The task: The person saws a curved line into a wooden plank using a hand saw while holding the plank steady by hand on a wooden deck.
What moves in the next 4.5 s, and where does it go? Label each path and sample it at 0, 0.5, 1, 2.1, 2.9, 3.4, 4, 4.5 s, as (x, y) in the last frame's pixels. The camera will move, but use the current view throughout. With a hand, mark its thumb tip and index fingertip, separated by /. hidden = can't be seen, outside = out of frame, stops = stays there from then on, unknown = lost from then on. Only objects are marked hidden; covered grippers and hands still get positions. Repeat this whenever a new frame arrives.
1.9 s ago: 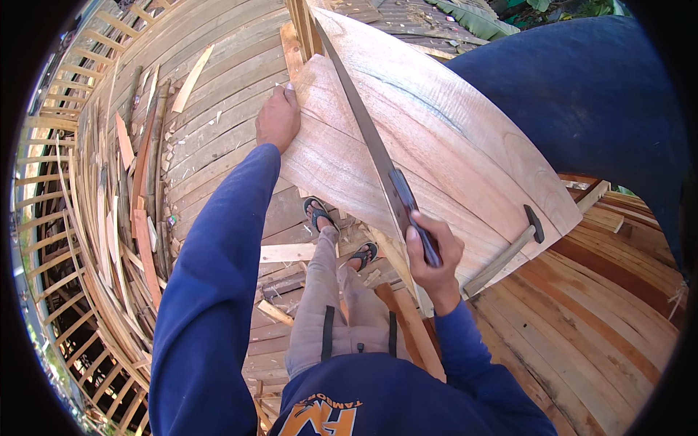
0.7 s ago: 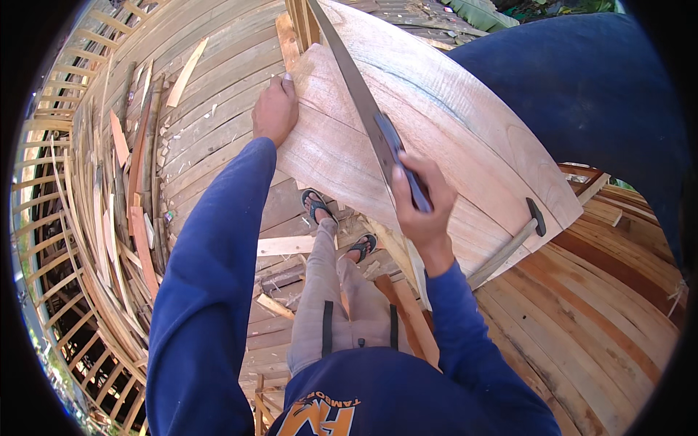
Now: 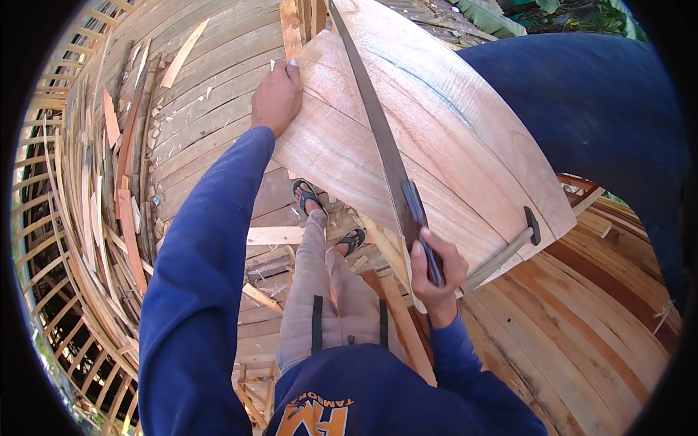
hand saw with dark red handle: (390, 161) (368, 77) (379, 109) (394, 167) (391, 139) (400, 168) (400, 166) (409, 189)
right hand: (416, 243)/(425, 230) (385, 126)/(397, 106) (409, 162)/(414, 137) (422, 250)/(428, 225) (428, 217)/(424, 191) (431, 261)/(431, 233) (431, 257)/(432, 230) (440, 294)/(438, 266)

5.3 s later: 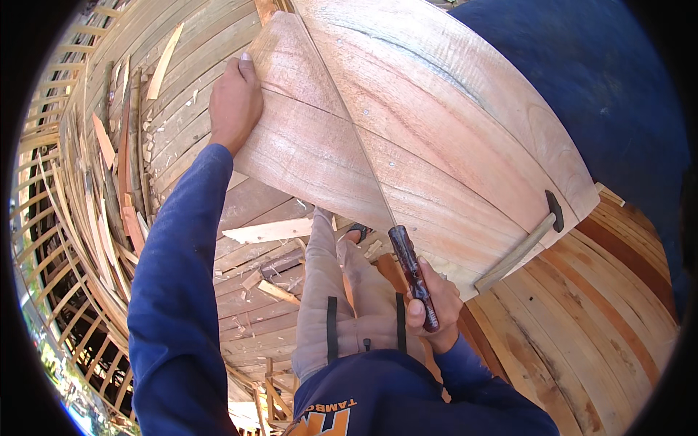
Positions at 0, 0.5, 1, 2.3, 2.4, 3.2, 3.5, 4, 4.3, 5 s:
hand saw with dark red handle: (373, 174) (350, 148) (322, 59) (348, 107) (364, 127) (392, 165) (382, 169) (356, 163) (348, 198) (344, 193)
left hand: (246, 55)/(244, 71) (237, 56)/(235, 73) (239, 56)/(238, 73) (247, 54)/(243, 68) (253, 56)/(247, 67) (482, 335)/(482, 289) (461, 315)/(441, 286) (434, 297)/(423, 270) (443, 330)/(425, 309) (439, 329)/(423, 305)
right hand: (413, 297)/(422, 255) (394, 279)/(411, 235) (325, 172)/(349, 121) (402, 181)/(400, 148) (420, 217)/(418, 180) (423, 292)/(430, 262) (410, 298)/(418, 273) (380, 305)/(390, 283) (394, 341)/(400, 327) (393, 339)/(400, 324)

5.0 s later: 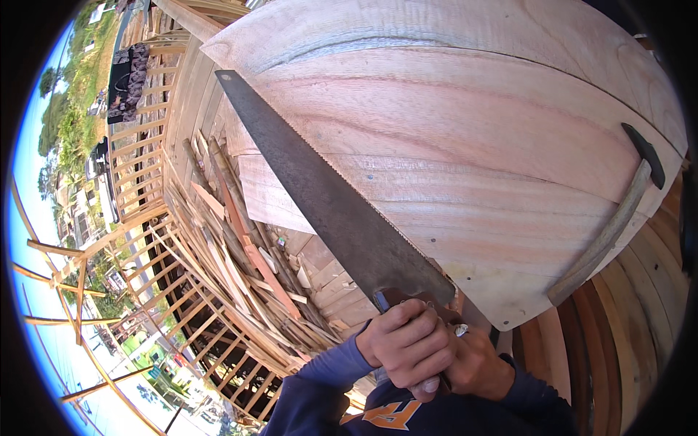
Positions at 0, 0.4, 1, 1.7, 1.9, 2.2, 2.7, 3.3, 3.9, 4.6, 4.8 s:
hand saw with dark red handle: (344, 220) (343, 228) (347, 225) (352, 222) (310, 181) (308, 186) (284, 155) (318, 192) (358, 237) (313, 174) (283, 149)
left hand: (441, 373)/(445, 336) (446, 375)/(454, 339) (442, 386)/(452, 348) (462, 387)/(467, 346) (403, 331)/(413, 280) (404, 326)/(401, 280) (348, 277)/(349, 230) (407, 348)/(398, 295) (450, 390)/(446, 351) (384, 318)/(379, 267) (318, 245)/(319, 213)
right hand: (426, 365)/(432, 350) (432, 372)/(436, 351) (431, 380)/(436, 360) (424, 372)/(437, 357) (381, 319)/(389, 301) (376, 317)/(380, 301) (318, 275)/(329, 253) (376, 328)/(384, 314) (421, 374)/(427, 359) (359, 302)/(367, 294) (299, 262)/(303, 244)

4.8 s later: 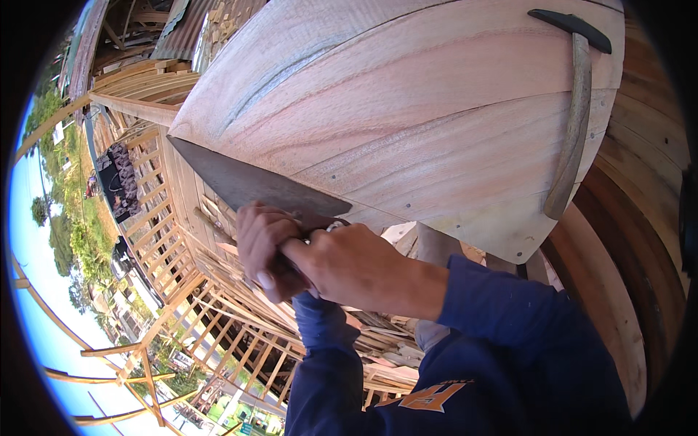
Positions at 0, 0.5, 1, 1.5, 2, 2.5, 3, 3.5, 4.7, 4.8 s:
hand saw with dark red handle: (256, 191) (252, 190) (238, 187) (238, 187) (237, 187) (243, 187) (239, 183) (267, 192) (322, 212) (322, 211)
left hand: (302, 251)/(301, 226) (305, 268)/(315, 230) (272, 258)/(283, 221) (255, 246)/(276, 214) (272, 259)/(290, 218) (266, 255)/(280, 207) (252, 243)/(259, 204) (318, 266)/(303, 226) (377, 293)/(362, 252) (381, 294)/(367, 253)
right hand: (309, 271)/(306, 256) (311, 273)/(307, 253) (297, 259)/(298, 245) (286, 259)/(284, 244) (290, 259)/(291, 245) (294, 256)/(291, 241) (274, 249)/(276, 235) (316, 266)/(317, 257) (389, 297)/(362, 273) (393, 298)/(367, 275)

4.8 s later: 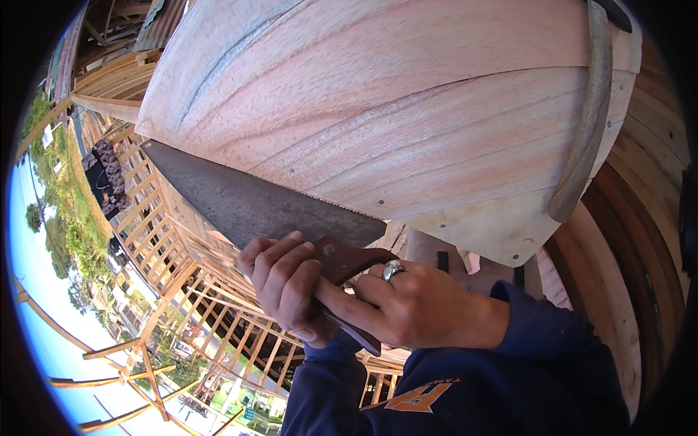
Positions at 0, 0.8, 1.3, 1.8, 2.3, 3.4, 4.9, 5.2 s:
hand saw with dark red handle: (270, 215) (260, 208) (259, 210) (297, 224) (311, 225) (349, 226) (373, 195) (313, 193)
left hand: (337, 316)/(324, 262) (318, 318)/(316, 261) (234, 241)/(234, 224) (304, 251)/(280, 228) (312, 250)/(236, 239) (475, 322)/(407, 273) (488, 327)/(492, 298) (422, 304)/(415, 267)
right hand: (361, 311)/(327, 286) (353, 310)/(320, 283) (335, 302)/(288, 263) (412, 310)/(378, 281) (430, 312)/(401, 285) (460, 311)/(434, 268) (483, 317)/(476, 295) (440, 302)/(435, 272)

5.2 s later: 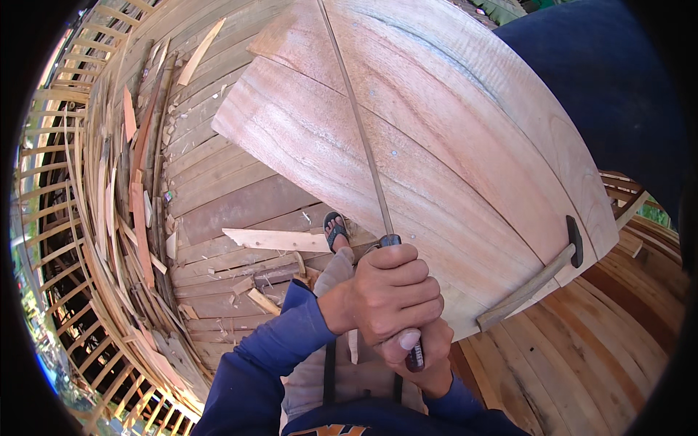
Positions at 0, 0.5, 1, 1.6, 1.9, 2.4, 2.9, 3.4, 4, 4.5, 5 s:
hand saw with dark red handle: (375, 180) (371, 177) (402, 212) (406, 208) (396, 249) (385, 250) (391, 256) (381, 251) (390, 257) (389, 261) (377, 235)
left hand: (420, 328)/(428, 297) (421, 344)/(426, 317) (430, 367)/(437, 345) (439, 364)/(445, 337) (431, 386)/(441, 360) (425, 388)/(439, 365) (427, 387)/(432, 362) (420, 389)/(427, 369) (355, 113)/(335, 144) (351, 102)/(328, 131) (331, 54)/(307, 84)
right hand: (380, 343)/(399, 315) (379, 346)/(397, 316) (397, 363)/(417, 336) (401, 355)/(422, 328) (398, 381)/(415, 359) (398, 387)/(409, 376) (391, 382)/(403, 374) (388, 388)/(399, 372) (397, 381)/(422, 354) (394, 387)/(419, 358) (391, 370)/(421, 328)

